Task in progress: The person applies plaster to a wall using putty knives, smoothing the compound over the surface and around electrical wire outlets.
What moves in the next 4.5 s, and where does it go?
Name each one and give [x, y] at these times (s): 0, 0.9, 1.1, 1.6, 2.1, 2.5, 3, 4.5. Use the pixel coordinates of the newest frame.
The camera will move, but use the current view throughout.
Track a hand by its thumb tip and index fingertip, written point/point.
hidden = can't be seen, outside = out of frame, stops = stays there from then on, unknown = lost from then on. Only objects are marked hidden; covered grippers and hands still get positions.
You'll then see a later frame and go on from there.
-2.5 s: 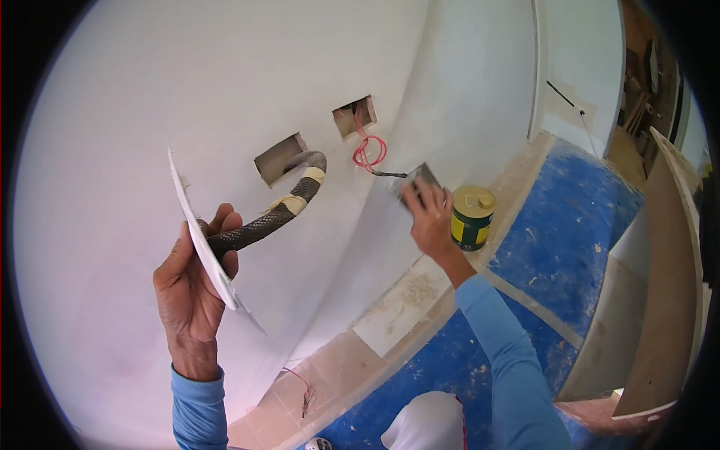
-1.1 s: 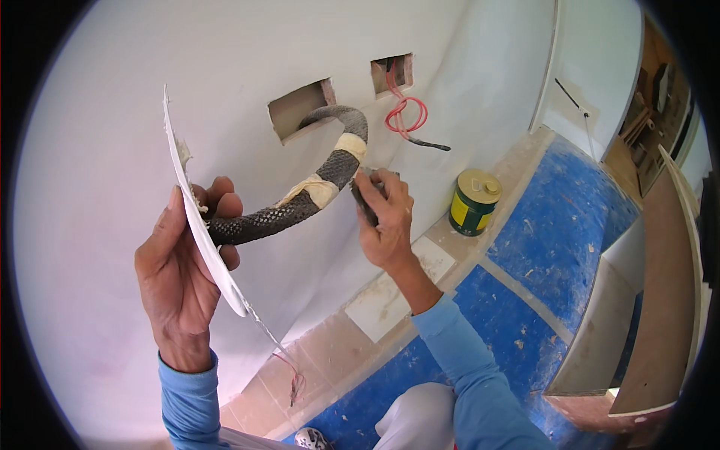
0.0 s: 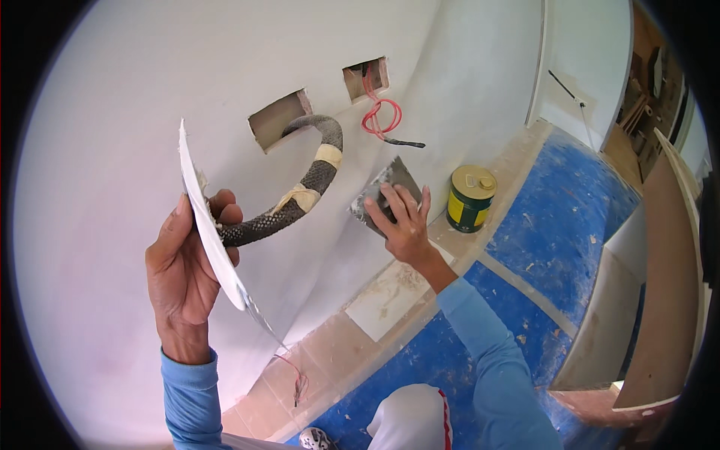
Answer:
wide metal putty blade heaped with plaster: [214, 242] [220, 252] [234, 244] [247, 281] [256, 390] [292, 392] [207, 377] [254, 398]
metal putty blade with plaster-smeared edge: [386, 196] [363, 148] [364, 188] [326, 276] [327, 335] [283, 398] [298, 369] [340, 195]
gray braided hose with tape bands: [318, 178] [313, 181] [324, 186] [365, 179] [392, 167] stops
left hand: [175, 208]/[196, 211] [169, 226]/[194, 218] [177, 227]/[206, 205] [182, 269]/[212, 238] [232, 392]/[241, 377] [268, 396]/[276, 382] [202, 393]/[205, 374] [231, 400]/[237, 392]
right hand: [390, 220]/[369, 202] [371, 179]/[359, 137] [358, 217]/[345, 175] [318, 302]/[305, 270] [338, 345]/[316, 329] [302, 417]/[269, 391] [297, 368]/[298, 346] [336, 234]/[329, 204]

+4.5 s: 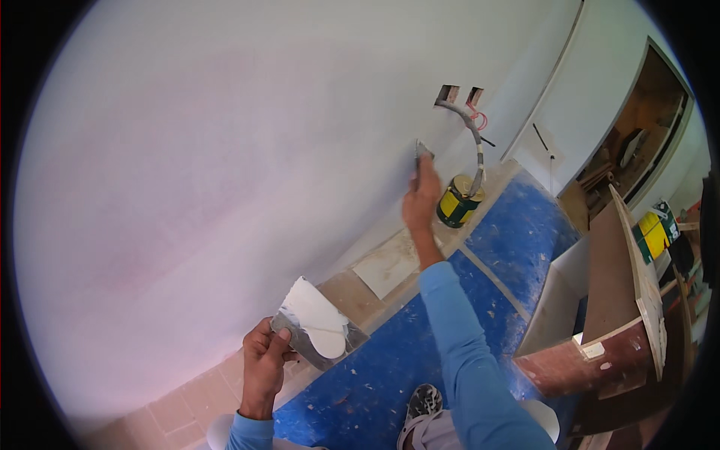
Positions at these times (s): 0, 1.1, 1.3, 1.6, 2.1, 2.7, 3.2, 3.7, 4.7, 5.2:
wide metal putty blade heaped with plaster: [315, 325] [280, 317] [274, 315] [281, 319] [315, 315] [302, 328] [292, 321] [279, 302] [310, 331] [289, 328]
metal putty blade with plaster-smeared edge: [422, 156] [372, 209] [355, 230] [327, 264] [342, 307] [423, 136] [378, 225] [369, 308] [339, 321] [375, 295]
left hand: [283, 331]/[290, 321] [244, 324]/[252, 317] [239, 326]/[245, 314] [247, 325]/[254, 314] [291, 318]/[297, 305] [268, 319]/[278, 312] [265, 326]/[271, 312] [264, 318]/[255, 294] [287, 336]/[291, 320] [246, 334]/[257, 316]
right hand: [405, 184]/[414, 159] [377, 230]/[370, 198] [356, 250]/[352, 219] [325, 283]/[321, 256] [367, 322]/[341, 301] [426, 155]/[426, 129] [378, 243]/[374, 215] [384, 298]/[374, 285] [342, 341]/[341, 311] [373, 298]/[370, 286]

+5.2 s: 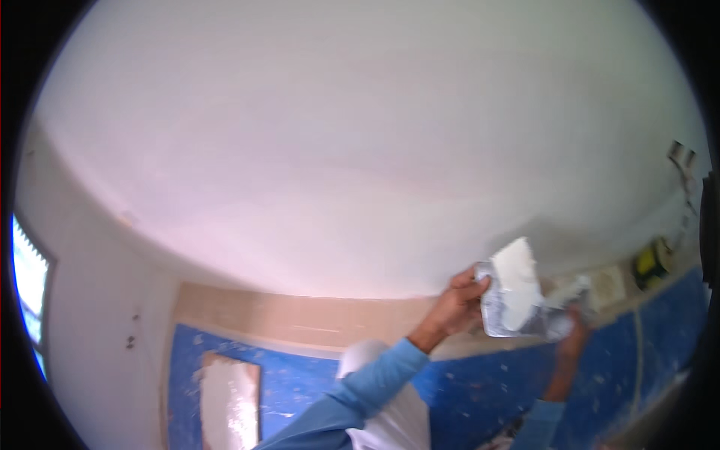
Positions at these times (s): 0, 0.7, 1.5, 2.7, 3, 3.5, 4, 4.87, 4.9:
wide metal putty blade heaped with plaster: [514, 292] [368, 293] [314, 259] [252, 366] [251, 370] [246, 441] [189, 358] [361, 341] [360, 340]
metal putty blade with plaster-smeared edge: [568, 308] [595, 294] [391, 279] [499, 202] [507, 190] [414, 220] [397, 293] [566, 270] [561, 263]
brown board covered with white plaster: [231, 405] [231, 405] [231, 405] [238, 411] [234, 409] outside [197, 427] hidden hidden
left hand: [479, 280]/[492, 271] [324, 315]/[335, 282] [291, 289]/[295, 270] [243, 355]/[246, 353] [242, 359]/[246, 359] [237, 433]/[239, 433] [178, 351]/[184, 345] [340, 321]/[360, 315] [338, 320]/[358, 314]
right hand: [566, 310]/[568, 299] [625, 303]/[603, 264] [415, 253]/[395, 248] [516, 184]/[511, 178] [507, 182]/[504, 174] [427, 223]/[413, 216] [411, 298]/[407, 285] [559, 280]/[564, 274] [558, 272]/[565, 265]

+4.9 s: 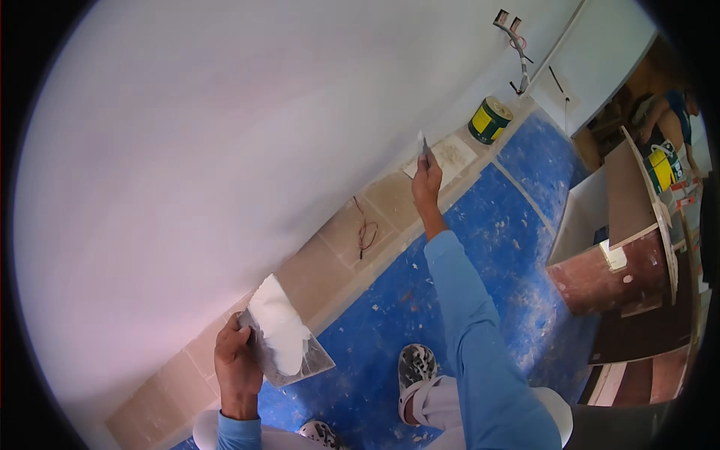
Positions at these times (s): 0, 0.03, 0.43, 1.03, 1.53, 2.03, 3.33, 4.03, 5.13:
wide metal putty blade heaped with plaster: [283, 335] [281, 334] [297, 311] [278, 306] [247, 308] [211, 320] [260, 309] [250, 315] [211, 330]
metal putty blade with plaster-smeared edge: [423, 150] [415, 146] [391, 171] [427, 136] [378, 179] [336, 221] [393, 227] [316, 243] [398, 202]
left hand: [245, 331]/[258, 309] [242, 331]/[255, 309] [257, 309]/[270, 288] [240, 305]/[248, 287] [207, 311]/[216, 290] [172, 324]/[180, 301] [228, 313]/[236, 297] [224, 332]/[222, 310] [190, 339]/[191, 328]
right hand: [422, 160]/[422, 154] [417, 154]/[419, 147] [397, 169]/[400, 155] [424, 147]/[421, 125] [380, 193]/[375, 166] [338, 234]/[332, 209] [406, 235]/[383, 228] [328, 251]/[323, 232] [401, 203]/[399, 201]

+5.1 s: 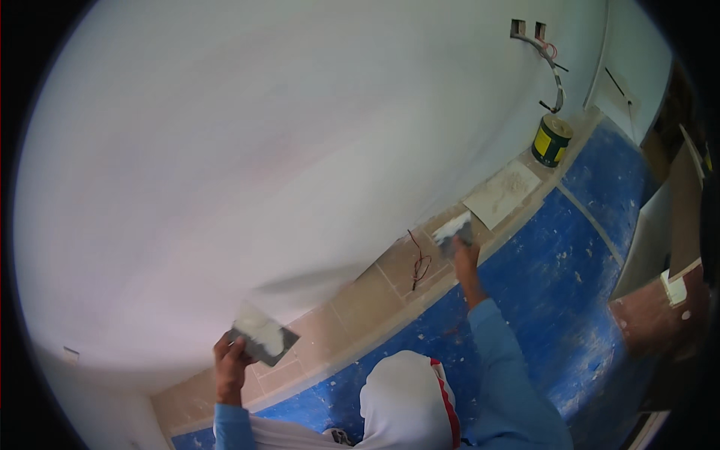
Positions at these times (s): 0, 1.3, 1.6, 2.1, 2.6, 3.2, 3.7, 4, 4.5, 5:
wide metal putty blade heaped with plaster: [262, 335] [242, 348] [247, 347] [250, 350] [376, 314] [361, 326] [363, 323] [343, 306] [368, 311] [378, 317]
metal putty blade with plaster-smeared edge: [454, 234] [493, 142] [471, 166] [411, 234] [410, 312] [446, 235] [477, 220] [423, 281] [398, 306] [396, 305]
left hand: [242, 339]/[246, 331] [219, 354]/[224, 351] [222, 355]/[227, 350] [226, 358]/[230, 352] [355, 321]/[364, 310] [338, 325]/[346, 317] [340, 328]/[346, 318] [327, 317]/[329, 305] [347, 345]/[358, 317] [357, 322]/[361, 306]
right hand: [456, 235]/[456, 233] [495, 153]/[493, 136] [475, 176]/[468, 155] [408, 251]/[405, 224] [410, 311]/[390, 292] [449, 229]/[447, 229] [482, 217]/[479, 214] [440, 276]/[428, 264] [404, 303]/[397, 285] [413, 326]/[383, 299]

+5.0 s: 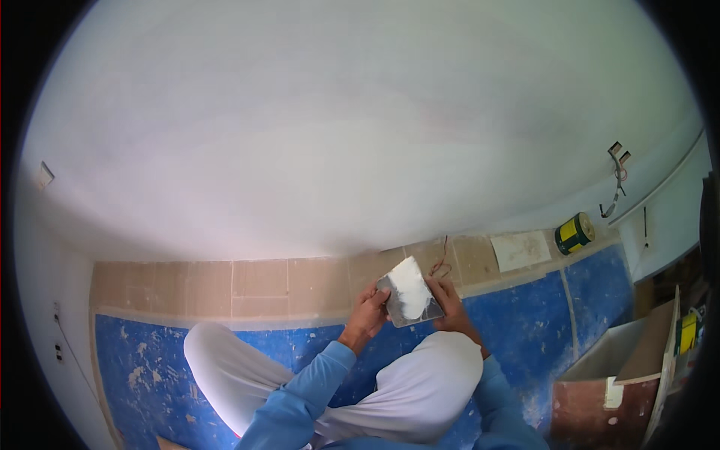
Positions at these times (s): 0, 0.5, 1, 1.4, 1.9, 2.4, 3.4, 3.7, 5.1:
wide metal putty blade heaped with plaster: [407, 292] [406, 250] [339, 215] [288, 219] [277, 217] [262, 215] [284, 219] [280, 221] [294, 223]
metal putty blade with plaster-smeared edge: [433, 289] [469, 244] [392, 290] [359, 285] [346, 273] [347, 273] [359, 275] stops
left hand: [387, 289]/[394, 276] [385, 247]/[391, 241] [312, 217]/[316, 211] [256, 209]/[266, 196] [245, 206]/[253, 191] [224, 213]/[231, 195] [246, 212]/[259, 190] [242, 214]/[253, 194] [259, 214]/[269, 196]
right hand: [435, 313]/[429, 279] [482, 270]/[469, 237] [394, 297]/[394, 284] [365, 280]/[363, 277] [352, 267]/[355, 267] [350, 263]/[353, 264] [364, 270]/[366, 269] stops

